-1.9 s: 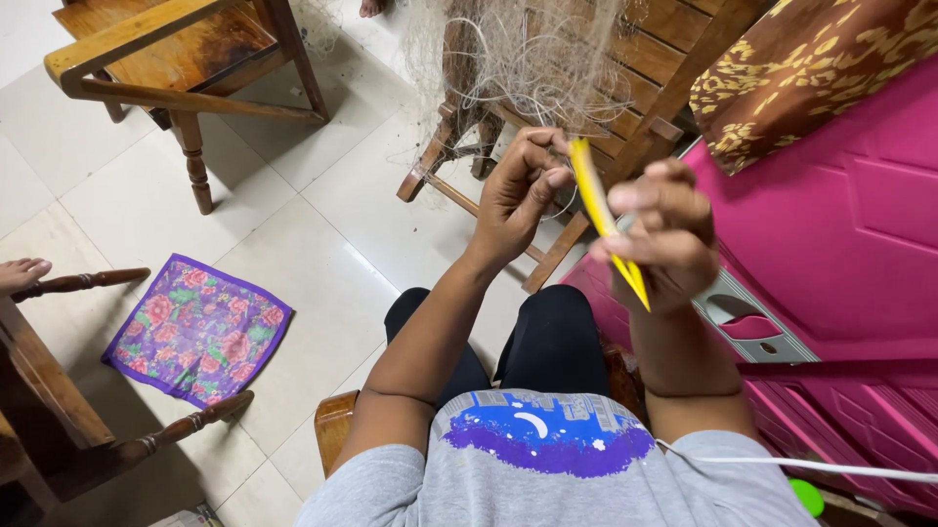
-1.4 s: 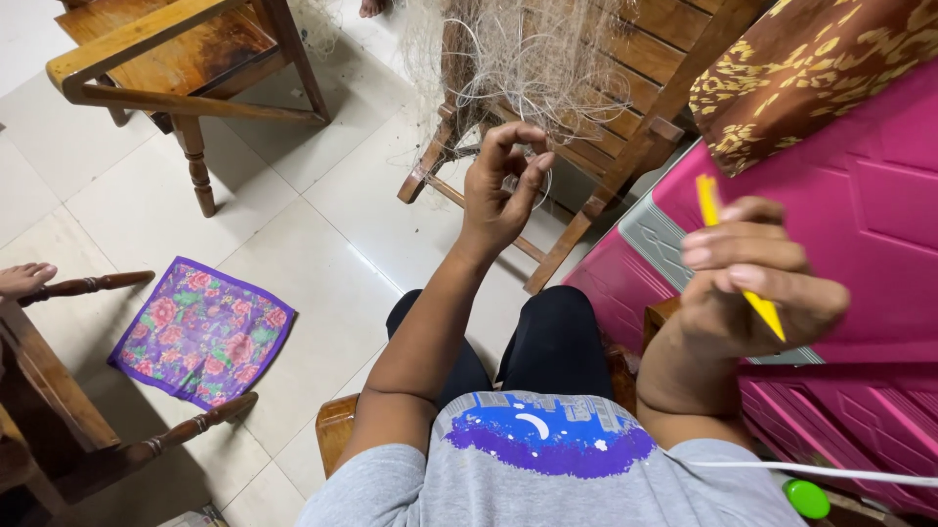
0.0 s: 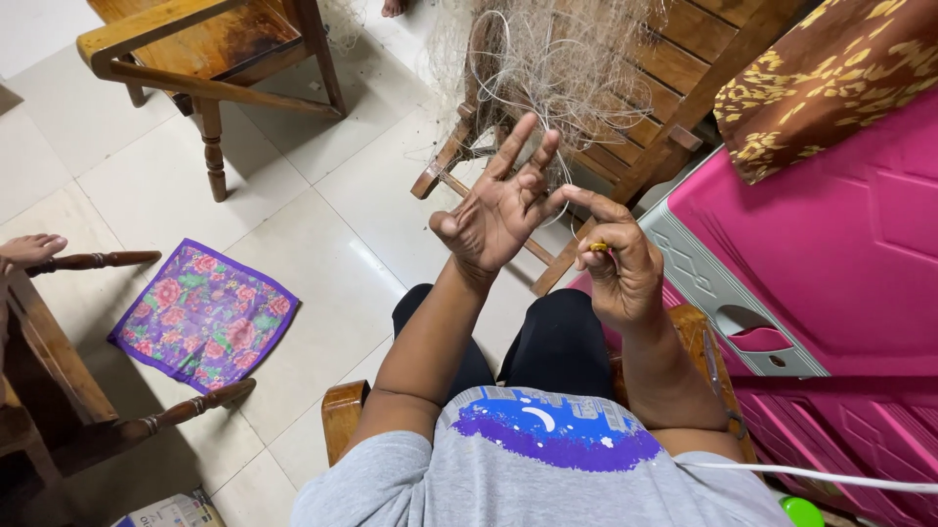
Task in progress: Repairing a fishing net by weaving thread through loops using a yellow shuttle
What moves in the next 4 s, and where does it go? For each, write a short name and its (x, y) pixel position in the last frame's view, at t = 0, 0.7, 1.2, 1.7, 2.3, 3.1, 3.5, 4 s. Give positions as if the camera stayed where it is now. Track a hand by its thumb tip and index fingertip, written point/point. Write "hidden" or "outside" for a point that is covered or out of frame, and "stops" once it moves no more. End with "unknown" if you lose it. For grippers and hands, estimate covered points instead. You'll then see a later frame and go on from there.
yellow netting shuttle: (599, 247) (621, 220) (627, 248) (545, 112) (479, 185) (487, 173) (498, 183) (469, 175)
translucent fishing net: (545, 66) (527, 67) (507, 62) (501, 57) (527, 72) (536, 80) (551, 88) (532, 65)
left hand: (443, 229)/(533, 118) (492, 142)/(504, 140) (445, 139)/(456, 142) (433, 145)/(447, 144) (458, 169)/(473, 152) (441, 166)/(448, 148) (449, 170)/(455, 155) (428, 164)/(437, 150)
right hand: (592, 257)/(581, 251) (606, 220)/(604, 210) (596, 253)/(567, 249) (519, 105)/(518, 130) (490, 184)/(482, 176) unknown

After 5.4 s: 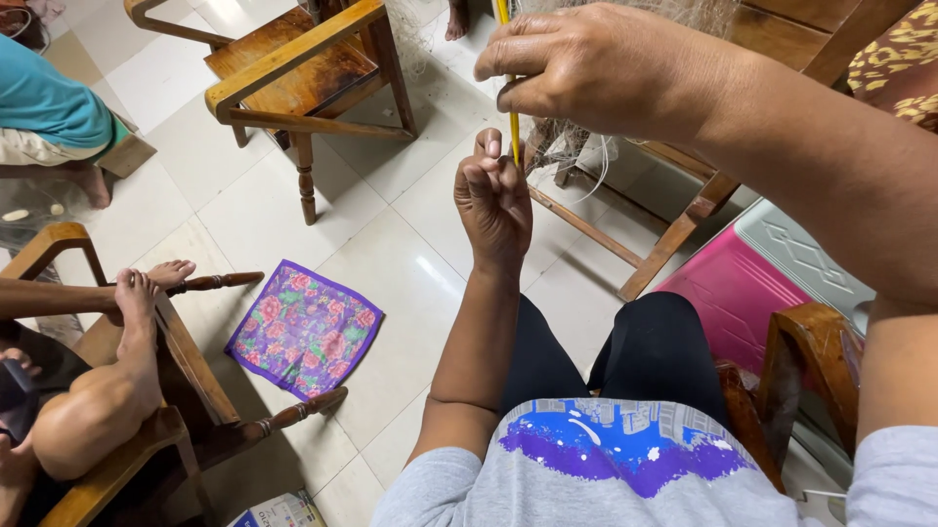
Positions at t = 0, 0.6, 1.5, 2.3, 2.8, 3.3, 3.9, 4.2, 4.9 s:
yellow netting shuttle: (510, 81) (510, 124) (511, 59) (544, 33) (661, 85) (639, 99) (622, 102) (620, 119) (647, 177)
translucent fishing net: (601, 132) (621, 39) (581, 153) (743, 62) (639, 39) (643, 27) (642, 24) (644, 26) (641, 52)
left hand: (470, 168)/(496, 168) (453, 171)/(482, 136) (501, 175)/(488, 166) (539, 136)/(501, 167) (526, 134)/(495, 156) (540, 142)/(508, 160) (556, 148)/(519, 159) (560, 158)/(522, 167) (564, 143)/(524, 163)
right hand: (526, 90)/(523, 98) (541, 152)/(494, 161) (475, 81)/(461, 61) (492, 55)/(494, 25) (598, 105)/(595, 107) (587, 113)/(585, 120) (580, 126)/(591, 123) (565, 156)/(553, 144) (625, 181)/(618, 155)

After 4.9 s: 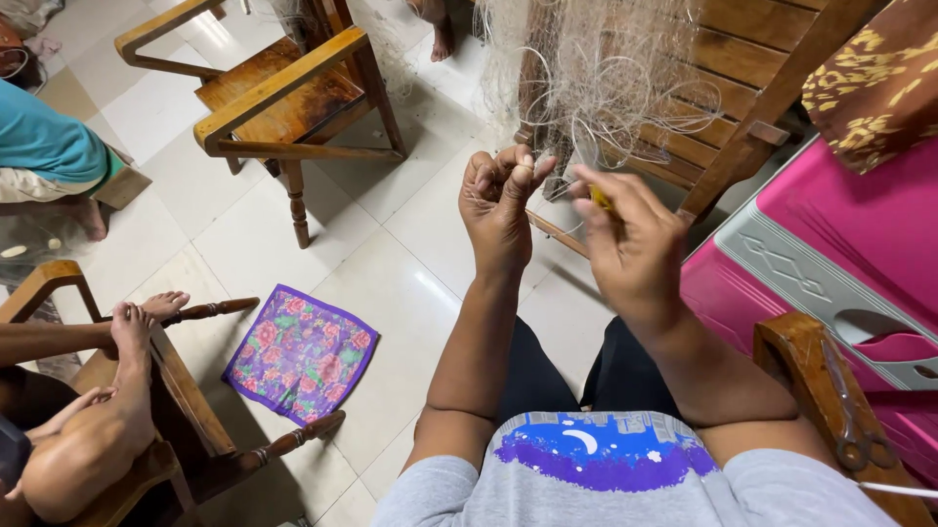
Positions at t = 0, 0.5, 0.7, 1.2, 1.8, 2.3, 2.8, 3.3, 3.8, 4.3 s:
yellow netting shuttle: (599, 198) (556, 256) (581, 232) (608, 192) (573, 255) (550, 263) (569, 172) (575, 166) (590, 187) (539, 188)
left hand: (527, 165)/(491, 185) (516, 169)/(483, 187) (507, 175)/(481, 188) (497, 174)/(474, 189) (511, 190)/(474, 197) (500, 190)/(467, 201) (494, 207)/(486, 215) (502, 210)/(496, 213) (511, 193)/(494, 207) (526, 205)/(501, 214)
right hand: (579, 202)/(572, 177) (516, 232)/(505, 222) (542, 214)/(529, 204) (557, 182)/(547, 177) (562, 232)/(537, 202) (538, 271)/(511, 252) (516, 162)/(513, 156) (532, 142)/(526, 155) (573, 187)/(558, 169) (531, 197)/(535, 181)

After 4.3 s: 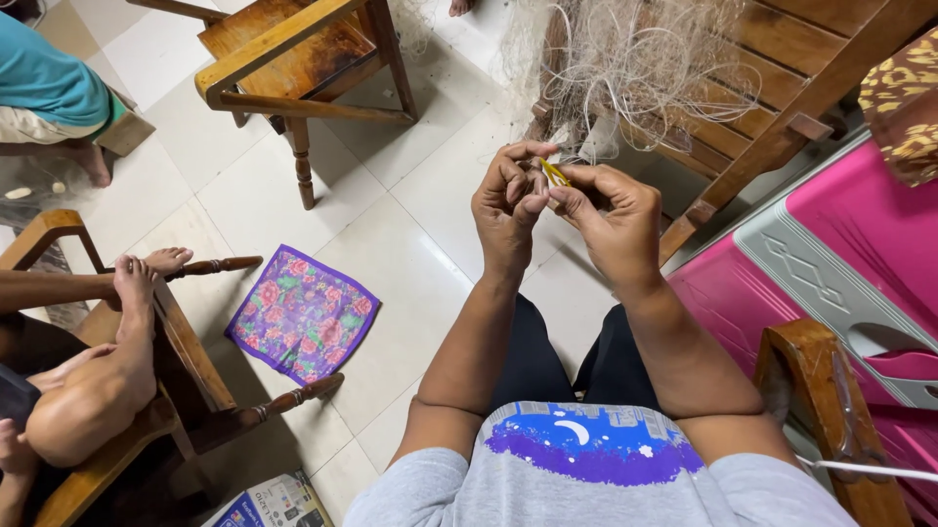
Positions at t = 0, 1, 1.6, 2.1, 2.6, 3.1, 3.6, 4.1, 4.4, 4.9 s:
yellow netting shuttle: (558, 177) (573, 183) (712, 208) (632, 233) (775, 194) (745, 222) (671, 145) (676, 145) (615, 148) (693, 212)
translucent fishing net: (623, 66) (638, 71) (629, 76) (628, 86) (632, 79) (639, 58) (641, 47) (644, 52) (644, 55) (639, 61)
left hand: (544, 197)/(515, 202) (497, 175)/(525, 215) (532, 178)/(530, 209) (520, 178)/(525, 208) (523, 160)/(514, 204) (552, 142)/(514, 189) (566, 146)/(535, 186) (576, 155)/(542, 190) (587, 158)/(549, 192) (564, 138)/(527, 179)
right hand: (549, 186)/(555, 169) (562, 182)/(582, 159) (705, 212)/(740, 198) (607, 242)/(591, 231) (729, 162)/(703, 163) (706, 206)/(695, 115) (634, 125)/(637, 75) (629, 130)/(646, 77) (605, 161)/(606, 114) (696, 225)/(693, 204)

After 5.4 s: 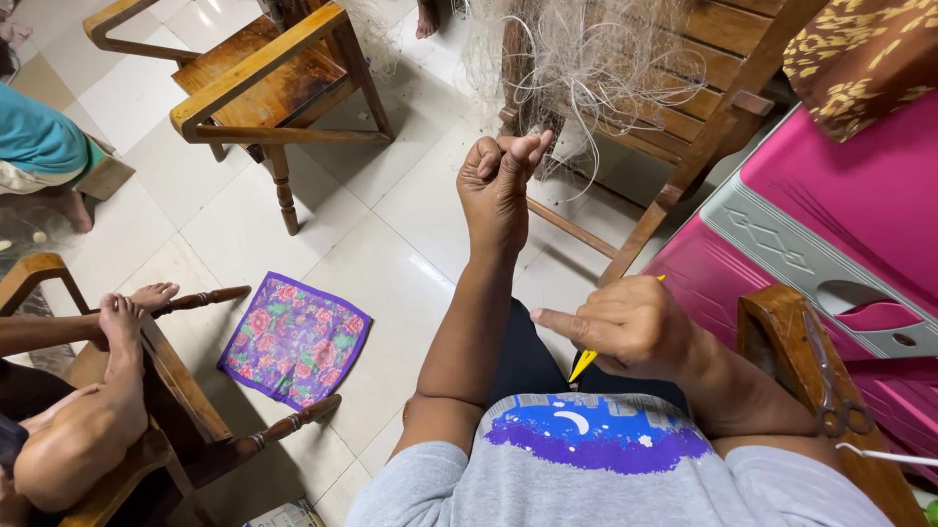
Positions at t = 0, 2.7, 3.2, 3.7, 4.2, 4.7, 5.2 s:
yellow netting shuttle: (613, 329) hidden (728, 102) (554, 255) (506, 386) (681, 123) (659, 127)
translucent fishing net: (579, 64) (646, 51) (631, 59) (629, 61) (618, 44) (605, 56) (606, 56)
left hand: (527, 139)/(492, 175) (816, 206)/(775, 205) (732, 194)/(692, 196) (677, 184)/(643, 191) (625, 156)/(617, 172) (548, 138)/(574, 155) (549, 145)/(589, 145)

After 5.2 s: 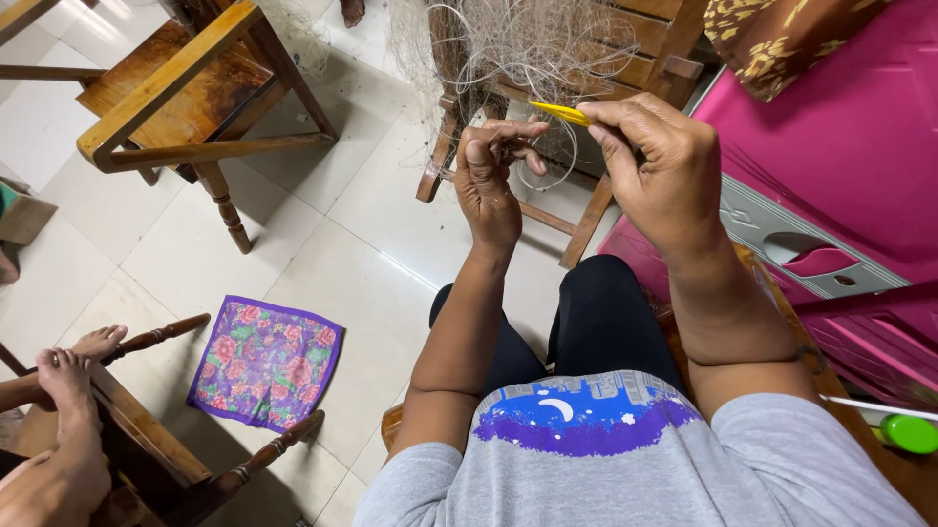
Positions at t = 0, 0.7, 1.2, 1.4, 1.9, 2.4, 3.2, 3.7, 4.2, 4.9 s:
yellow netting shuttle: (580, 117) (555, 153) (549, 205) (493, 251) (492, 284) (516, 280) (488, 311) (504, 316) (523, 336) (620, 119)
translucent fishing net: (516, 47) (514, 38) (506, 35) (510, 38) (512, 41) (510, 45) (503, 34) (497, 26) (496, 22) (497, 13)
left hand: (472, 148)/(515, 142) (477, 136)/(516, 144) (496, 136)/(514, 147) (485, 144)/(490, 151) (454, 149)/(466, 154) (435, 158)/(448, 160) (489, 122)/(467, 94) (484, 115)/(470, 109) (499, 123)/(487, 116) (476, 107)/(507, 106)
right hand: (594, 125)/(581, 111) (539, 157)/(538, 152) (524, 218)/(511, 182) (477, 248)/(456, 213) (464, 285)/(445, 264) (478, 286)/(485, 287) (445, 315)/(431, 297) (458, 319)/(444, 306) (480, 337)/(460, 325) (574, 166)/(558, 68)

